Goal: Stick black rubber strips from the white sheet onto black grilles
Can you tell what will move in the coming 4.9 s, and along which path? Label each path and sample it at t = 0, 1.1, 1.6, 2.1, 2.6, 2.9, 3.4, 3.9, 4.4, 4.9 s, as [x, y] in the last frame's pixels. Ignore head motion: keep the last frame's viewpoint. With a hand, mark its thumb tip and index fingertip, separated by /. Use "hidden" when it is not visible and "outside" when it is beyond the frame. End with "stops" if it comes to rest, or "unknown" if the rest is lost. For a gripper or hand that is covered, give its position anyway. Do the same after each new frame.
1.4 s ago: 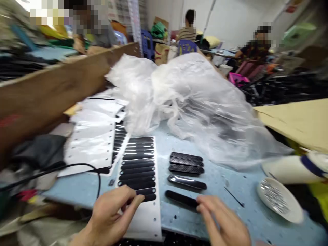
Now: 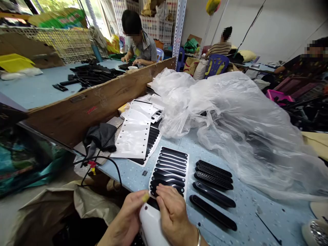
white backing sheet with black strips: [168, 186] hidden [179, 161] stops
black oblong grille: [213, 182] [213, 182] [213, 182] [213, 182] [209, 176] [211, 181] stops
black rubber strip: hidden [246, 194] [218, 198] [222, 186] [231, 178] [226, 181] [214, 176] stops
right hand: [161, 200]/[153, 194] [249, 178]/[242, 185] [227, 208]/[220, 198] [240, 199]/[233, 189] [241, 187]/[238, 182] [239, 190]/[235, 186] [230, 185]/[225, 181] [229, 187]/[224, 182] stops

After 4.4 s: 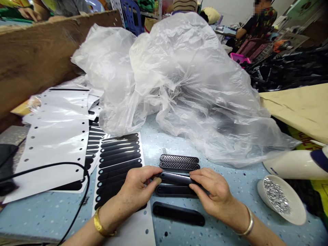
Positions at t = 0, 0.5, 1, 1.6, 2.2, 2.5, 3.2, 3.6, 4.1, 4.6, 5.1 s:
left hand: [159, 177]/[164, 172] [159, 178]/[164, 174] [159, 176]/[163, 172] [160, 177]/[163, 173] [160, 177]/[165, 174] [160, 177]/[168, 172] [160, 176]/[169, 172] [159, 179]/[170, 175] [158, 176]/[162, 171] [161, 177]/[166, 178] [163, 177]/[168, 175]

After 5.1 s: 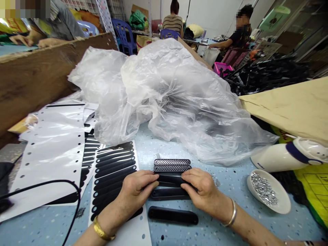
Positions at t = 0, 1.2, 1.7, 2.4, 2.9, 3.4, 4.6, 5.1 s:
white backing sheet with black strips: [115, 189] [115, 189] [115, 189] [115, 189] [101, 235] outside [98, 240] [108, 194]
left hand: [157, 181]/[161, 179] [156, 180]/[160, 177] [155, 181]/[160, 179] [152, 186]/[158, 182] outside outside outside/[92, 238] [96, 186]/[94, 187]
right hand: [184, 183]/[179, 182] [202, 175]/[199, 180] [189, 179]/[187, 177] [202, 172]/[196, 180] outside outside outside [217, 173]/[209, 173]

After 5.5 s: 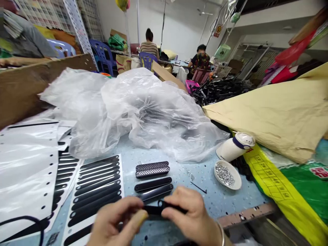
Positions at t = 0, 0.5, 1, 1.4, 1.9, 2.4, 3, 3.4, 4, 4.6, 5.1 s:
black oblong grille with rubber strip: [155, 194] [155, 194] [155, 193] [155, 204] stops
black oblong grille: [153, 184] [153, 184] [154, 184] [151, 195] stops
black oblong grille: [153, 172] [153, 172] [153, 172] [152, 174] [152, 180] [150, 183] stops
black rubber strip: [153, 183] [153, 183] [154, 183] [151, 194] stops
black rubber strip: [172, 207] [162, 200] [168, 175] [166, 172] [163, 174] [149, 178] stops
left hand: [133, 208]/[132, 204] [150, 191]/[146, 205] [139, 186]/[143, 182] [134, 180]/[135, 178] [136, 180]/[138, 180] [132, 184]/[137, 181] [132, 184]/[137, 181] [132, 184]/[137, 181] [133, 184]/[138, 179] [133, 184]/[137, 181] [133, 184]/[137, 182]
right hand: [165, 207]/[163, 202] [179, 205]/[172, 199] [173, 178]/[170, 176] [172, 176]/[169, 175] [168, 173]/[166, 175] [161, 178]/[155, 178] [159, 178]/[154, 177] stops

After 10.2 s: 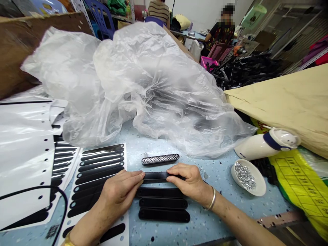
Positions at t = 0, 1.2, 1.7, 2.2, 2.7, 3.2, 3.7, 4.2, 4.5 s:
black oblong grille: [156, 178] [161, 178] [160, 178] [162, 177] [155, 180] [150, 182] [147, 183] [158, 183] [163, 180]
black rubber strip: [156, 176] [161, 176] [160, 176] [162, 175] [155, 178] [149, 180] [146, 181] [158, 181] [163, 179]
left hand: [140, 180]/[149, 177] [144, 179]/[146, 170] [144, 179]/[146, 173] [146, 180]/[146, 172] [142, 181]/[146, 177] [140, 183]/[145, 180] [140, 184]/[145, 182] [136, 184]/[146, 172] [147, 177]/[148, 174]
right hand: [168, 177]/[165, 174] [180, 171]/[177, 171] [176, 173]/[177, 179] [183, 161]/[179, 170] [160, 173]/[164, 181] [149, 177]/[152, 184] [144, 176]/[151, 183] [191, 161]/[186, 169] [183, 170]/[180, 175]

